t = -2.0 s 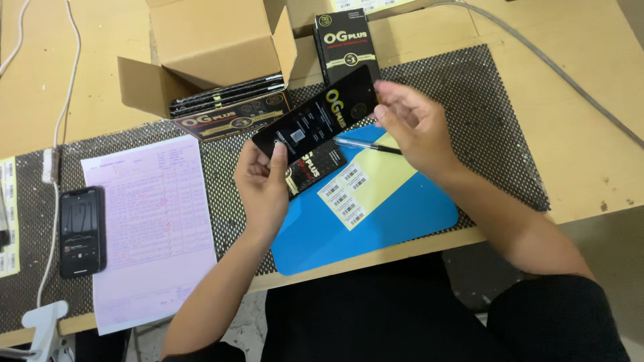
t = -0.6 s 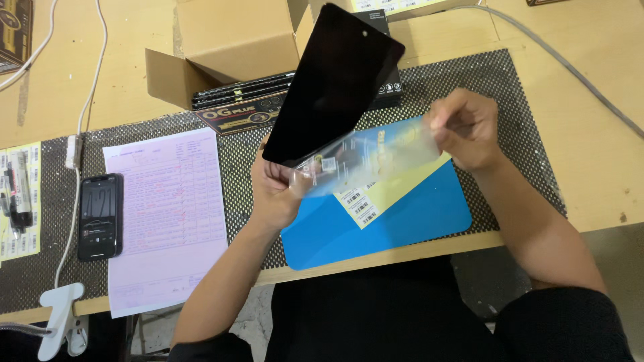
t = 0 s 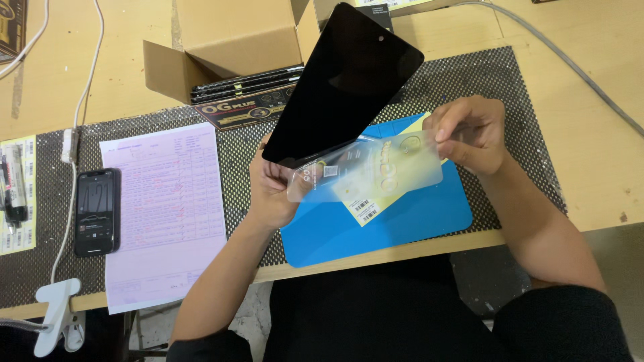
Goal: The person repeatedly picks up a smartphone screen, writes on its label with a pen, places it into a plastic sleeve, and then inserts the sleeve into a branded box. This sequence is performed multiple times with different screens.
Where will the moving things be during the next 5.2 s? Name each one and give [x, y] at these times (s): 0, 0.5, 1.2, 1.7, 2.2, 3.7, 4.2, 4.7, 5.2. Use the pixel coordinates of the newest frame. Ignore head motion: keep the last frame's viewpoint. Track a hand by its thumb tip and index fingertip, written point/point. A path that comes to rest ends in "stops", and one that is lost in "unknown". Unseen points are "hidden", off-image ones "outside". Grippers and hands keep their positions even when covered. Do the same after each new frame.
phone screen with pink back: [340, 85] [337, 84] [334, 81] [337, 80] [371, 156] [363, 117] [360, 108] [363, 111] [373, 114]
clear printed protective film: [365, 169] [364, 169] [360, 168] [363, 159] [367, 141] [370, 117] [360, 108] [363, 111] [373, 114]
left hand: [324, 156]/[301, 158] [315, 170]/[295, 136] [315, 159]/[291, 134] [317, 161]/[294, 114] [334, 168]/[345, 140] [310, 144]/[337, 141] [313, 145]/[331, 119] [319, 150]/[332, 122] [325, 153]/[336, 125]
right hand: [432, 146]/[437, 142] [431, 148]/[438, 144] [429, 147]/[435, 144] [430, 128]/[435, 127] [422, 100]/[426, 104] [436, 86]/[437, 84] [351, 180]/[333, 170] [385, 125]/[365, 108] [415, 107]/[402, 84]

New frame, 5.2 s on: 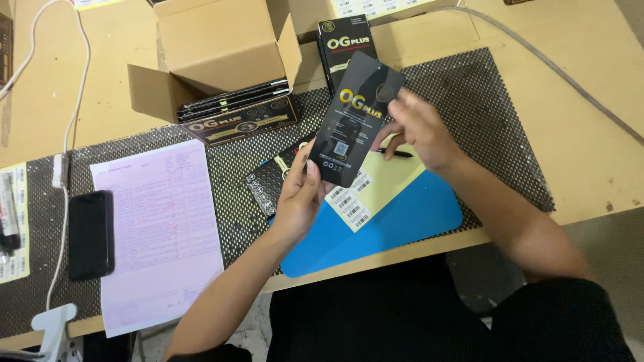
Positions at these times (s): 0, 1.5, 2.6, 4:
phone screen with pink back: [356, 119] [351, 166] [349, 182] [333, 127]
clear printed protective film: [356, 119] [351, 166] [349, 182] hidden
left hand: [311, 160]/[321, 131] [333, 168]/[347, 193] [321, 164]/[346, 188] [321, 169]/[322, 139]
right hand: [396, 109]/[384, 88] [358, 161]/[345, 162] [357, 179]/[349, 183] [360, 159]/[348, 126]

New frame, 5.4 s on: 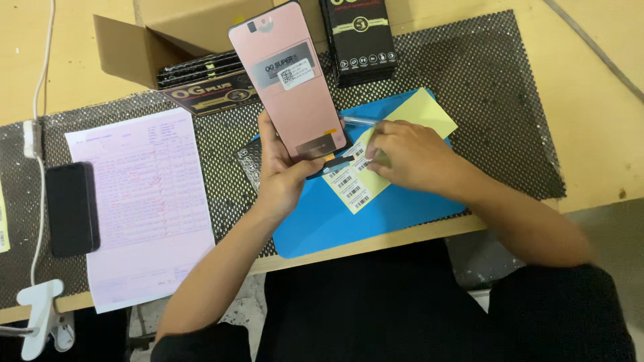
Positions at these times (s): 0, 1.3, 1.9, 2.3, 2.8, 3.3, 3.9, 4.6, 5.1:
phone screen with pink back: [289, 85] [297, 113] [313, 123] [330, 130] [301, 117] [310, 122] stops
black and clear pen: [362, 122] [362, 122] [369, 121] [372, 121] [376, 120] [432, 123] [411, 145] stops
small white barcode sticker: [356, 154] [354, 150] [333, 145] [346, 146] [319, 133] [328, 137] [333, 143] stops
left hand: [318, 159]/[284, 100] [307, 127]/[291, 108] [304, 140]/[310, 123] [299, 143]/[321, 127] [268, 127]/[293, 108] [278, 136]/[287, 111] [307, 156]/[280, 140] [301, 156]/[276, 139] [301, 154]/[282, 130]
right hand: [373, 168]/[374, 159] [365, 143]/[370, 134] [344, 131]/[353, 101] [335, 153]/[349, 109] [408, 134]/[404, 124] [364, 140]/[379, 131] [350, 127]/[371, 144] [350, 125]/[371, 143] [351, 119]/[374, 141]

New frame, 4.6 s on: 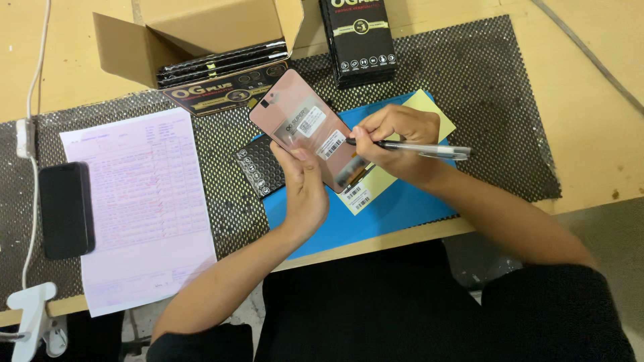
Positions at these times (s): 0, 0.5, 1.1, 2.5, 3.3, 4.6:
phone screen with pink back: [308, 130] [310, 129] [310, 130] [383, 129] [333, 91] [365, 78]
black OG Plus sleeve: [260, 165] [260, 165] [260, 165] [260, 165] [260, 165] [273, 121]
black and clear pen: [411, 148] [410, 147] [412, 148] hidden [404, 137] [404, 137]
small white barcode sticker: [331, 145] [332, 145] [332, 145] [395, 146] [352, 91] [380, 76]
left hand: [301, 158]/[275, 141] [301, 156]/[281, 132] [296, 159]/[278, 139] [335, 149]/[336, 104] [326, 153]/[286, 88] [313, 135]/[271, 74]
right hand: [351, 127]/[372, 145] [352, 121]/[375, 143] [353, 121]/[378, 146] [385, 93]/[380, 59] [407, 88]/[407, 61] [430, 55]/[423, 37]

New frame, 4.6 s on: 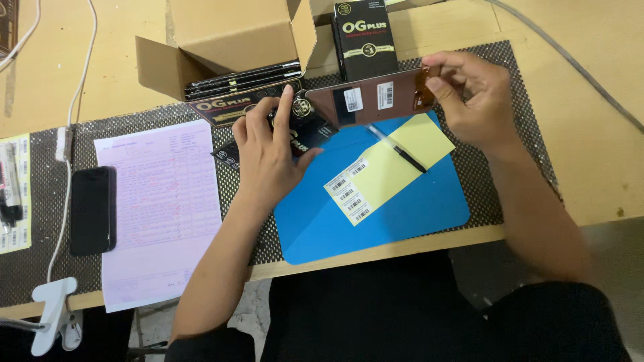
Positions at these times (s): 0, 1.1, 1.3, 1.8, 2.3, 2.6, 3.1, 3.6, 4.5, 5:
phone screen with pink back: [372, 98] [365, 153] [370, 153] hidden hidden hidden hidden hidden hidden hidden
black OG Plus sleeve: [287, 134] [315, 149] [315, 151] [307, 145] [296, 103] [252, 62] [257, 66] [246, 67] stops
black OG Plus sleeve: [365, 40] [365, 40] [365, 40] [365, 40] [365, 40] [365, 40] [391, 41] [368, 45] [325, 154] [313, 138]
left hand: [323, 149]/[287, 92] [347, 166]/[343, 121] [349, 167]/[341, 120] [348, 159]/[331, 114] [269, 117]/[274, 114] [224, 85]/[245, 54] [265, 80]/[245, 49] [291, 110]/[255, 56] [356, 172]/[360, 129] [347, 164]/[328, 116]
right hand: [431, 78]/[425, 62] [373, 141]/[364, 122] [369, 142]/[360, 124] [360, 144]/[355, 129] [382, 107]/[384, 82] [395, 78]/[401, 49] [409, 75]/[427, 41] [389, 112]/[402, 75] [370, 157]/[374, 154] [502, 42]/[473, 42]

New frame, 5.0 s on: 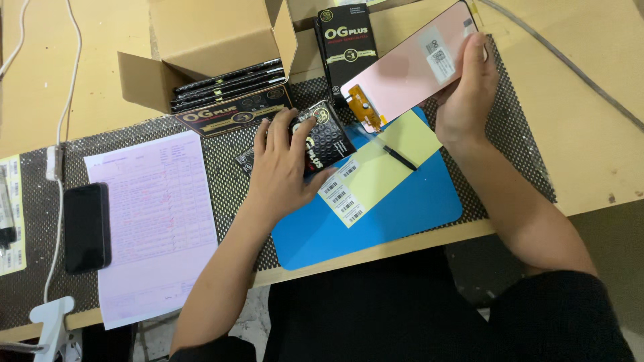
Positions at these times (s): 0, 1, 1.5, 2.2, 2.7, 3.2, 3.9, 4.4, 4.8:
black OG Plus sleeve: [300, 144] [287, 149] stops
phone screen with pink back: [415, 66] [349, 117] [366, 93] [366, 97] [366, 95] [382, 92] [386, 98] [359, 120] [363, 120]
left hand: [336, 167]/[314, 121] [334, 168]/[346, 148] [359, 182]/[369, 175] [342, 184]/[356, 202] [361, 182]/[364, 175] [357, 183]/[371, 180] [337, 187]/[286, 145] [333, 179]/[319, 161] [333, 173]/[322, 157]
right hand: [480, 39]/[452, 40] [360, 157]/[355, 164] [374, 142]/[368, 147] [380, 147]/[367, 141] [374, 145]/[362, 138] [382, 147]/[375, 143] [376, 150]/[373, 159] [363, 191]/[342, 161] [361, 193]/[340, 164]

